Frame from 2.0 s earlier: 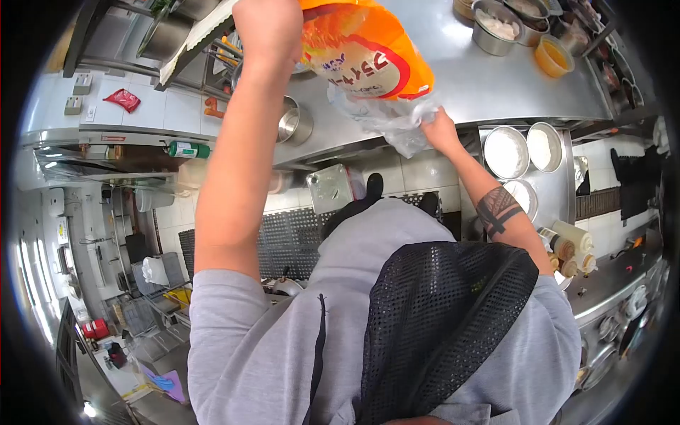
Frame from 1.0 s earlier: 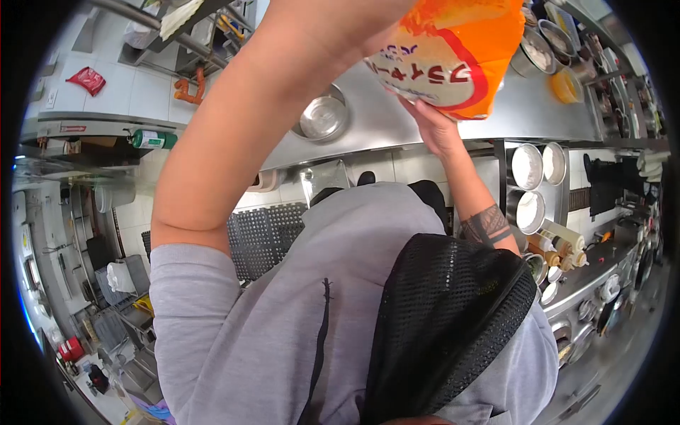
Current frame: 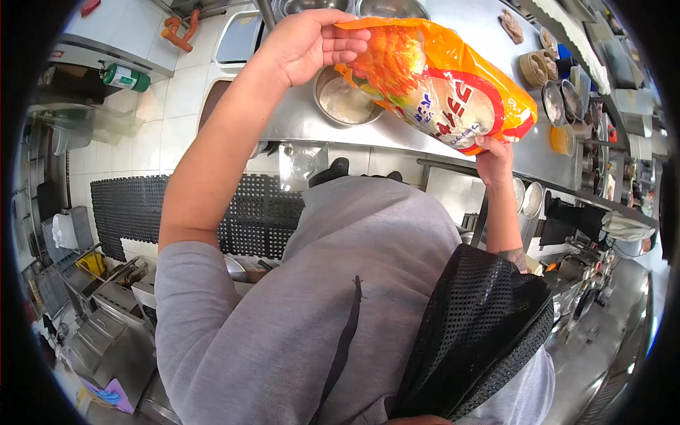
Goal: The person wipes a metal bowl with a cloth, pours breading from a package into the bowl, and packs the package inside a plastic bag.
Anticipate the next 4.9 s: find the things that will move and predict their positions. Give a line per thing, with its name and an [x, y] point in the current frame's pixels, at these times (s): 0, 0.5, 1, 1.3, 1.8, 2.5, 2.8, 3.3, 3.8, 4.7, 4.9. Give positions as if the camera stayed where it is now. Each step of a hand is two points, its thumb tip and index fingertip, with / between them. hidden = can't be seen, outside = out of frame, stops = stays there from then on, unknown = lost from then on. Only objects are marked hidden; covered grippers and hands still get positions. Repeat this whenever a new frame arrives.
left hand: [350, 16]/[361, 24] [325, 24]/[335, 30] [327, 21]/[336, 30] [318, 34]/[323, 35] [332, 62]/[336, 57] [328, 63]/[333, 58] [328, 65]/[333, 58] [329, 55]/[335, 49] [324, 59]/[331, 54] [341, 47]/[344, 41] [360, 52]/[356, 46]
right hand: [480, 139]/[484, 109] [479, 130]/[487, 98] [476, 130]/[488, 99] [476, 130]/[486, 101] [482, 127]/[491, 98] [492, 113]/[496, 88] [495, 112]/[498, 88] [497, 116]/[503, 87] [497, 116]/[500, 91] [493, 126]/[502, 101] [478, 144]/[484, 123]

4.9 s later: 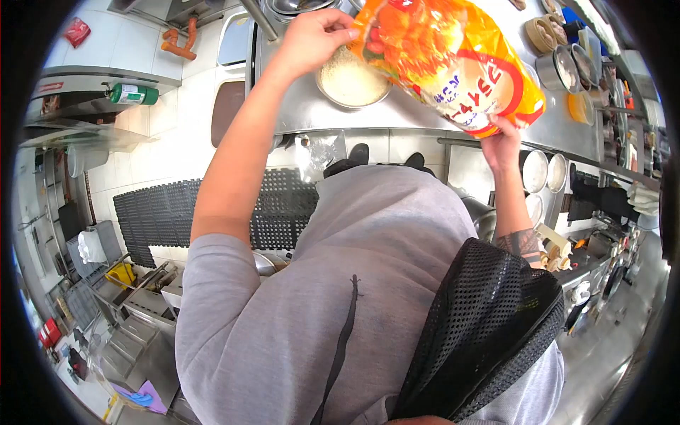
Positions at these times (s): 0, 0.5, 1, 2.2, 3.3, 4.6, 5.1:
orange breading package: [446, 60] [449, 73] [481, 91] [533, 120] [576, 327] [605, 189] [453, 73]
straight-sided metal bowl: [354, 79] [354, 79] [354, 79] [356, 76] [580, 187] [573, 216] [573, 216]
left hand: [354, 32]/[349, 27] [395, 25]/[395, 21] [468, 36]/[479, 39] [334, 95]/[337, 96] [565, 171]/[562, 171] [580, 151]/[585, 134] [395, 55]/[390, 47]
right hand: [493, 115]/[497, 92] [465, 130]/[460, 107] [458, 141]/[464, 135] [578, 157]/[572, 147] [584, 364]/[584, 362] [623, 236]/[622, 224] [518, 84]/[511, 72]

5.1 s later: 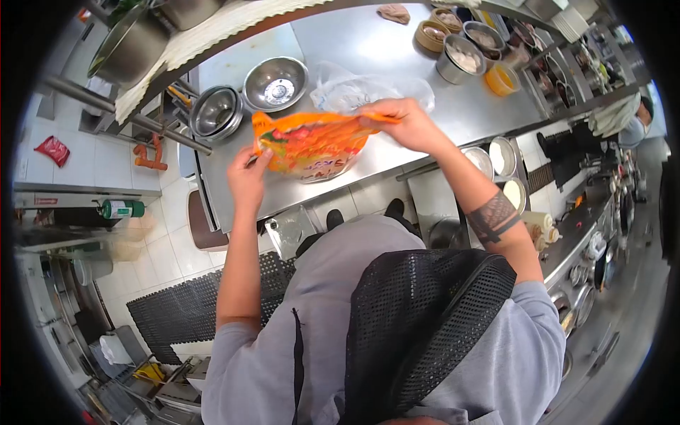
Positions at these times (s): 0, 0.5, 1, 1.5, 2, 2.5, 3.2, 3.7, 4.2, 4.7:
orange breading package: [313, 143] [297, 145] [310, 150] [317, 156] [311, 147] [316, 149] [334, 157] [326, 165] [328, 159] [317, 163]
left hand: [270, 151]/[268, 144] [254, 164]/[250, 157] [262, 184]/[264, 181] [271, 194]/[278, 196] [270, 192]/[270, 188] [291, 196]/[266, 177] [328, 191]/[309, 184] [305, 177]/[303, 194] [315, 180]/[310, 183] [311, 169]/[304, 170]
right hand: [367, 121]/[359, 113] [400, 123]/[403, 85] [348, 129]/[337, 122] [346, 108]/[339, 117] [345, 103]/[338, 110] [352, 107]/[341, 100] [354, 119]/[344, 109] [346, 149]/[346, 148] [342, 150]/[345, 146] [332, 167]/[325, 150]

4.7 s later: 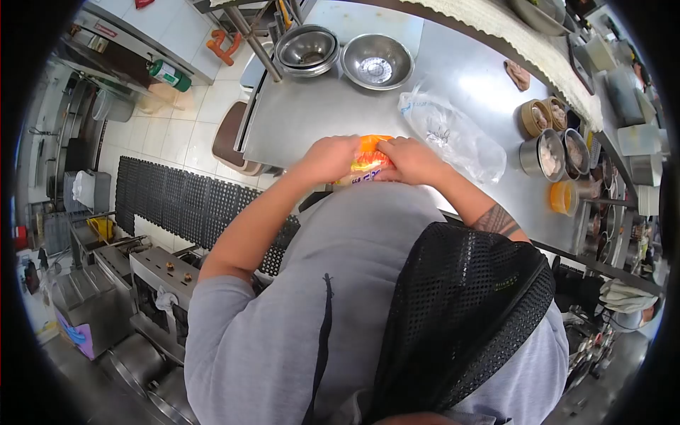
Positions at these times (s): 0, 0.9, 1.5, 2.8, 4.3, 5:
orange breading package: [368, 159] [362, 164] [346, 137] [339, 111] [335, 132] [327, 162]
left hand: [358, 161]/[352, 157] [358, 187]/[357, 137] [354, 143]/[358, 137] outside [330, 141]/[343, 136] [344, 158]/[346, 141]
right hand: [378, 173]/[382, 153] [382, 182]/[368, 147] [375, 150]/[356, 102] [333, 121]/[354, 108] [369, 170]/[367, 166] [350, 163]/[350, 159]

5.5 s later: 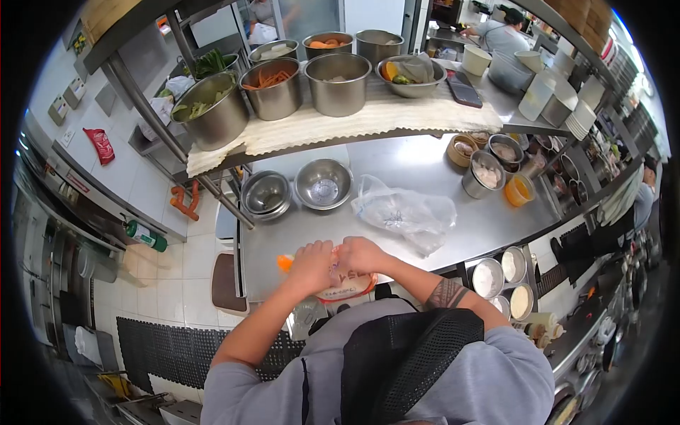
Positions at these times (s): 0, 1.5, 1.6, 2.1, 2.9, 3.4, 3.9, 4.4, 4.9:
orange breading package: [340, 276] [332, 261] [339, 258] [336, 270] [315, 282] [315, 279] [327, 294] [314, 278] [358, 259]
left hand: [337, 283]/[331, 255] [346, 274]/[323, 236] [346, 270]/[323, 237] [340, 269]/[341, 264] [290, 275]/[319, 261] [295, 279]/[321, 259] [317, 303]/[335, 274] [314, 279]/[324, 261] [365, 269]/[345, 239]
right hand: [342, 264]/[344, 261] [350, 266]/[350, 267] [361, 263]/[360, 264] [368, 261]/[367, 266] [353, 246]/[351, 252] [348, 254]/[345, 258] [370, 237]/[346, 228] [358, 311]/[342, 295] [362, 266]/[369, 243]

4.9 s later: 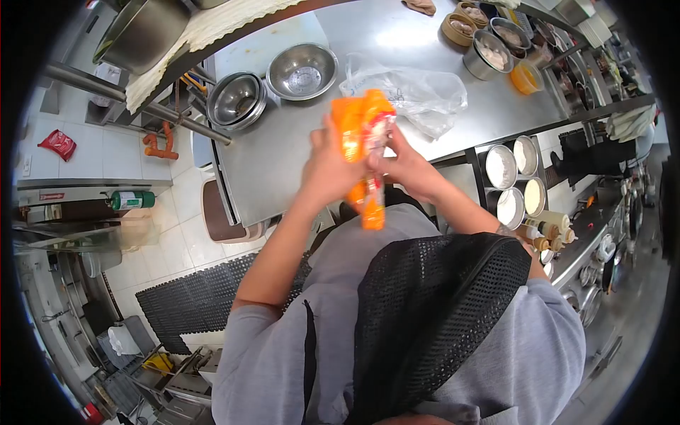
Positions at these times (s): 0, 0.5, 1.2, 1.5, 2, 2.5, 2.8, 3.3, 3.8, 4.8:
orange breading package: [362, 149] [461, 95] [397, 101] [411, 111] [411, 163] [398, 161] [415, 136] [400, 131] [391, 129] [388, 99]
clear plastic bag: [414, 93] [394, 87] [406, 78] [409, 100] [409, 129] [401, 142] [412, 125] [353, 143] [372, 119] [379, 126]
left hand: [374, 160]/[341, 127] [376, 78]/[366, 62] [366, 56]/[372, 50] [350, 88]/[353, 73] [376, 89]/[374, 47] [375, 100]/[415, 45] [380, 112]/[390, 59] [383, 132]/[352, 119] [364, 115]/[361, 110] [357, 136]/[395, 120]
right hand: [371, 157]/[373, 127] [477, 100]/[466, 86] [419, 113]/[396, 86] [463, 127]/[447, 103] [496, 79]/[484, 68] [393, 73]/[374, 37] [387, 80]/[368, 59] [379, 145]/[362, 132] [417, 125]/[410, 73] [389, 153]/[367, 134]

